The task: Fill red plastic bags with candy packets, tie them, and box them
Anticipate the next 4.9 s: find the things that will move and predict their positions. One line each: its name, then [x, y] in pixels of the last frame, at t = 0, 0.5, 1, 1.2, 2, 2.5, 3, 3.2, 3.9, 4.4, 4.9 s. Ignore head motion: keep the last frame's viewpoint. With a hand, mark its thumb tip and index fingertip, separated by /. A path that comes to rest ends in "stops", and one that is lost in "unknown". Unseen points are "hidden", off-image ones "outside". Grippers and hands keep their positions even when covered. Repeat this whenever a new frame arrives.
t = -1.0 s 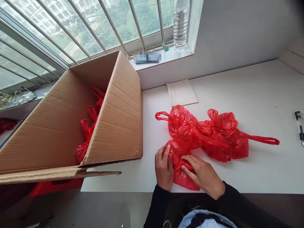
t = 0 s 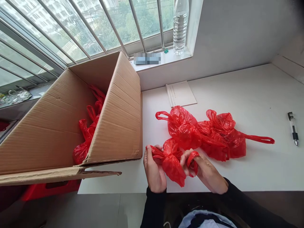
red plastic bag of candy: [173, 162] [180, 164] [175, 163] [174, 161] [158, 147] [162, 147] stops
red plastic bag of candy: [183, 128] [183, 128] [183, 128] [183, 128] [181, 127] [186, 135] [186, 140] [189, 142] [186, 139] [188, 142] [190, 143]
left hand: [150, 145]/[158, 151] [170, 149]/[168, 142] [162, 150]/[161, 145] [161, 155]/[159, 151] [163, 127]/[157, 118] [161, 101]/[169, 107] [167, 104]/[168, 106] [189, 122]/[189, 112] [175, 114]/[173, 109] [173, 117]/[169, 120] [164, 101]/[169, 111]
right hand: [190, 152]/[181, 164] [183, 163]/[180, 150] [185, 164]/[174, 153] [185, 166]/[172, 155] [192, 139]/[187, 127] [199, 146]/[198, 131] [199, 149]/[195, 140] [198, 143]/[195, 132] [198, 148]/[197, 132] [213, 154]/[208, 150] [213, 139]/[212, 143]

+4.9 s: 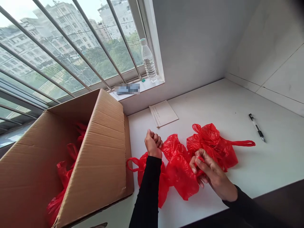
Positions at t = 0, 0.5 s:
left hand: [149, 127]/[155, 136] [162, 139]/[162, 139]
right hand: [196, 159]/[198, 163] [199, 155]/[196, 153]

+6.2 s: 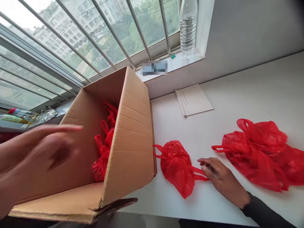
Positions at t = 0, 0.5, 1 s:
red plastic bag of candy: [177, 166] [195, 177] [195, 175]
right hand: [203, 167]/[197, 162] [227, 185]/[217, 182] [225, 188]/[233, 200]

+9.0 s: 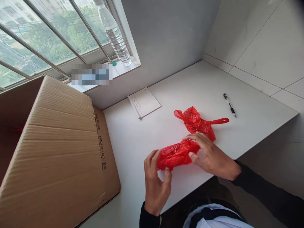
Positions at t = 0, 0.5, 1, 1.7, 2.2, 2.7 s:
untied red plastic bag with candy packets: [178, 155] [176, 156] [178, 158] [175, 163] [175, 158] [175, 165]
left hand: [164, 166]/[162, 152] [155, 166]/[153, 163] [147, 182]/[143, 174] [155, 189]/[147, 181] [160, 181]/[156, 188] [149, 177]/[146, 176]
right hand: [190, 152]/[184, 141] [197, 153]/[199, 150] [210, 154]/[213, 144] [201, 181]/[187, 190] [188, 159]/[179, 161] unknown

